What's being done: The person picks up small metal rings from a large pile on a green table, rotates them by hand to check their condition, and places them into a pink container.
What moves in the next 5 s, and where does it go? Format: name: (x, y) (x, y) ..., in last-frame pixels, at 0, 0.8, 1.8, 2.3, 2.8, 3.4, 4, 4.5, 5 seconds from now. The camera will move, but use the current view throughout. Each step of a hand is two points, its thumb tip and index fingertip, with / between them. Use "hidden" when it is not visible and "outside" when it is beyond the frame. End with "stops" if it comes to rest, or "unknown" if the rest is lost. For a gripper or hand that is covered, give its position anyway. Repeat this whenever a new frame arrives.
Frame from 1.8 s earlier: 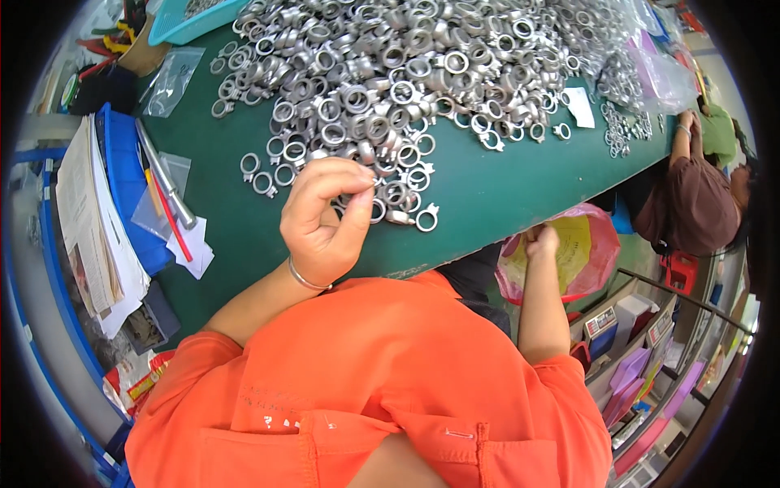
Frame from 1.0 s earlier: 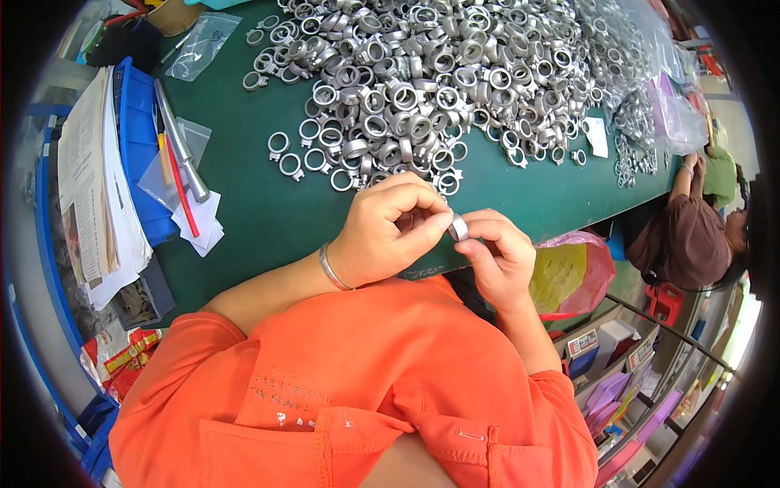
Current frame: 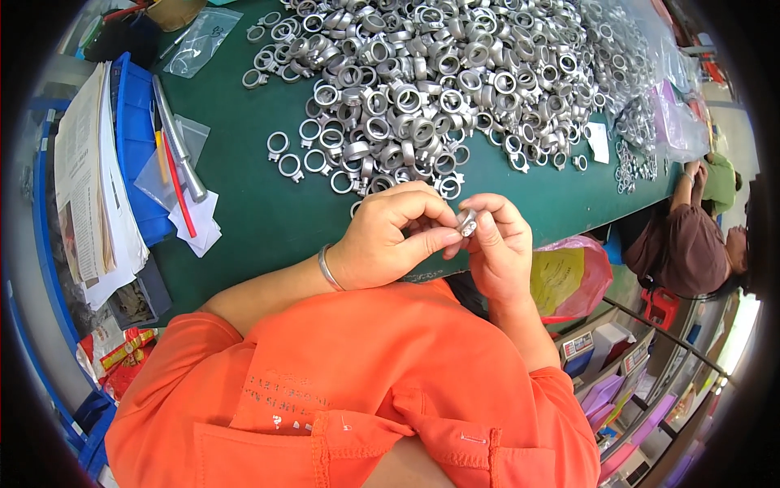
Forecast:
silver metal ring: (467, 223) (378, 186) (387, 191) hidden hidden hidden hidden hidden hidden
silver metal ring: hidden (442, 172) (443, 191) (433, 192) hidden hidden hidden hidden hidden
silver metal ring: hidden hidden hidden hidden (437, 149) (446, 185) (448, 183) (455, 192) (453, 186)
left hand: (451, 235)/(456, 223) (425, 179)/(426, 181) (432, 199)/(431, 188) (418, 178)/(440, 173) (423, 178)/(426, 176) (427, 188)/(436, 191) (435, 198)/(441, 197) (433, 202)/(432, 192) (422, 185)/(431, 183)
right hand: (481, 218)/(471, 204) (433, 191)/(445, 183) (441, 207)/(459, 174) (437, 218)/(455, 204) (447, 148)/(451, 136) (439, 200)/(450, 187) (450, 193)/(459, 179) (443, 206)/(465, 172) (471, 197)/(470, 175)

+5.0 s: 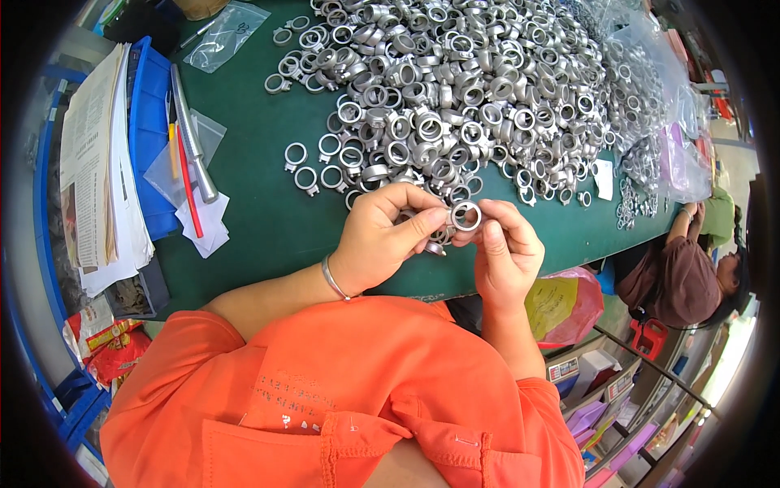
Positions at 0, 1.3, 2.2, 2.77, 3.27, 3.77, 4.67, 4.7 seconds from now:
silver metal ring: hidden (466, 215) (434, 225) hidden hidden hidden hidden hidden
handful of metal rings: (409, 220) (414, 222) (418, 237) (410, 215) (411, 221) stops
left hand: (436, 213)/(445, 211) (449, 229)/(453, 222) (433, 194)/(454, 197) (443, 213)/(444, 210) (448, 222)/(452, 220) (447, 218)/(446, 217) (445, 219)/(449, 222) (447, 223)/(449, 225)
right hand: (482, 229)/(483, 207) (475, 220)/(479, 213) (477, 220)/(479, 204) (461, 214)/(472, 211) (467, 224)/(467, 221) (485, 235)/(494, 200) (462, 232)/(473, 227) (461, 238)/(473, 232)

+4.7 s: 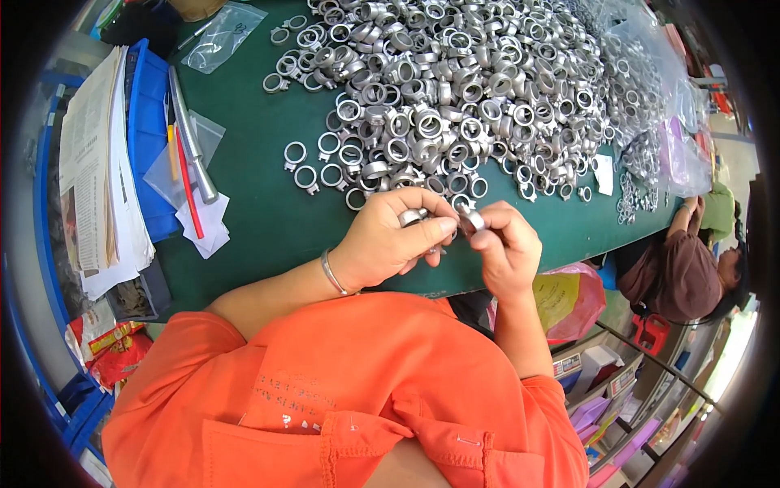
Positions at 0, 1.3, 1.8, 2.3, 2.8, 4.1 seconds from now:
silver metal ring: (472, 220) (429, 227) hidden hidden hidden hidden
handful of metal rings: (413, 218) (413, 243) (426, 231) (420, 225) (397, 243) hidden
left hand: (448, 219)/(450, 221) (436, 203)/(443, 212) (456, 245)/(458, 242) (450, 235)/(444, 219) (435, 227)/(430, 221) (419, 209)/(426, 204)
right hand: (462, 234)/(474, 228) (478, 244)/(481, 228) (467, 247)/(474, 243) (476, 241)/(500, 205) (450, 213)/(409, 196) (572, 256)/(577, 256)

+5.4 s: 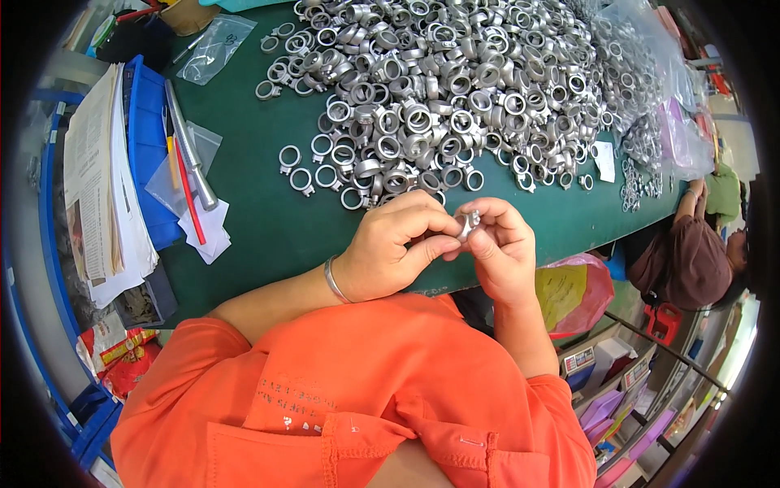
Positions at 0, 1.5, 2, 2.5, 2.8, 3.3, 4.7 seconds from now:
silver metal ring: (468, 224) (682, 71) hidden hidden hidden hidden hidden
silver metal ring: hidden hidden hidden (464, 201) (458, 207) (472, 226) (411, 217)
left hand: (449, 243)/(453, 232) (424, 204)/(429, 196) (421, 198)/(428, 188) (437, 215)/(442, 204) (444, 227)/(449, 218) (442, 227)/(445, 215) (446, 217)/(449, 222)
right hand: (476, 228)/(466, 206) (688, 80)/(683, 70) (587, 144)/(581, 134) (466, 218)/(468, 214) (471, 213)/(476, 208) (475, 218)/(469, 199) (466, 204)/(473, 194)

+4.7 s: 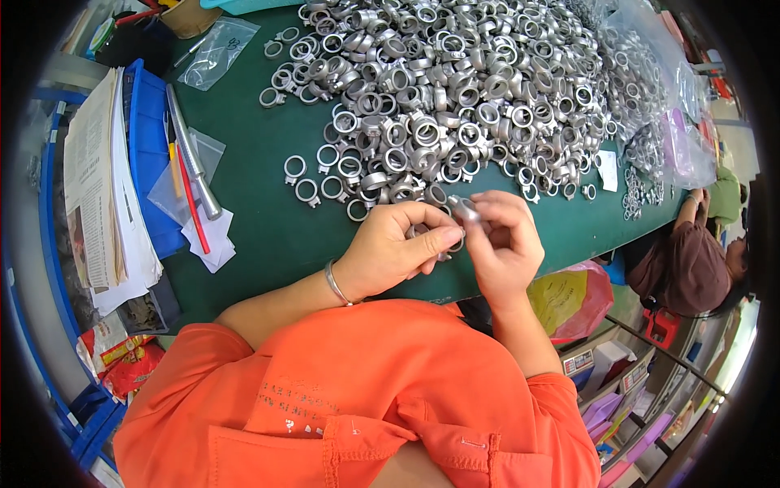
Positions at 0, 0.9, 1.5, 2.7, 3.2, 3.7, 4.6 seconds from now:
silver metal ring: (464, 211) (475, 232) hidden hidden hidden hidden hidden
silver metal ring: hidden hidden (434, 198) (464, 228) (464, 230) (448, 234) hidden
handful of metal rings: hidden hidden (391, 208) (415, 238) (416, 239) (421, 246) (410, 229)
left hand: (451, 231)/(454, 236) (441, 219)/(448, 216) (419, 199)/(421, 195) (449, 239)/(452, 232) (451, 243)/(453, 231) (442, 213)/(451, 218) (444, 225)/(450, 232)
right hand: (472, 217)/(479, 208) (470, 253)/(496, 228) (444, 201)/(447, 195) (481, 219)/(471, 197) (478, 226)/(465, 209) (456, 243)/(473, 219) (467, 234)/(474, 238)

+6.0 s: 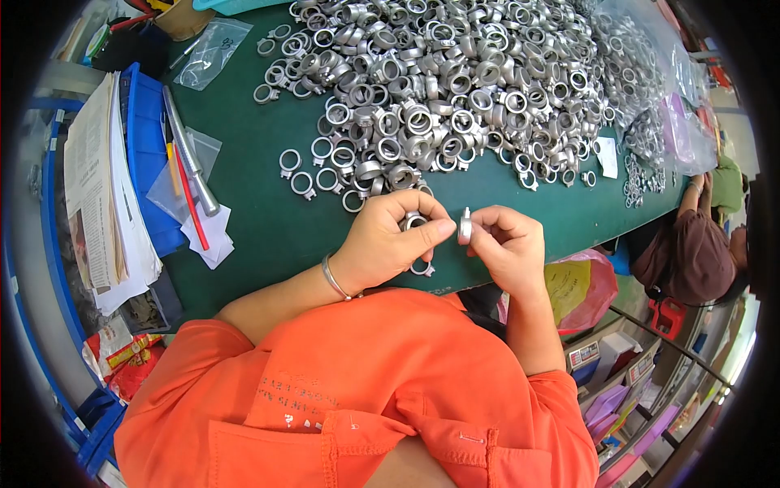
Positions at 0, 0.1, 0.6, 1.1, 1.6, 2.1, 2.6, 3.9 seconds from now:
silver metal ring: hidden hidden hidden hidden hidden hidden (455, 223) (444, 241)
handful of metal rings: (414, 223) (423, 230) (412, 219) (405, 230) (416, 227) (417, 243) (401, 225) (418, 252)
left hand: (447, 223)/(445, 225) (456, 237)/(454, 234) (440, 221)/(443, 198) (424, 191)/(432, 202) (451, 239)/(452, 227) (434, 208)/(454, 201) (430, 208)/(430, 208) (430, 196)/(455, 214)
right hand: (469, 227)/(467, 223) (470, 229)/(472, 225) (471, 231)/(488, 205) (440, 238)/(445, 227) (464, 227)/(470, 216) (474, 239)/(489, 216) (458, 221)/(459, 213) (475, 229)/(472, 226)

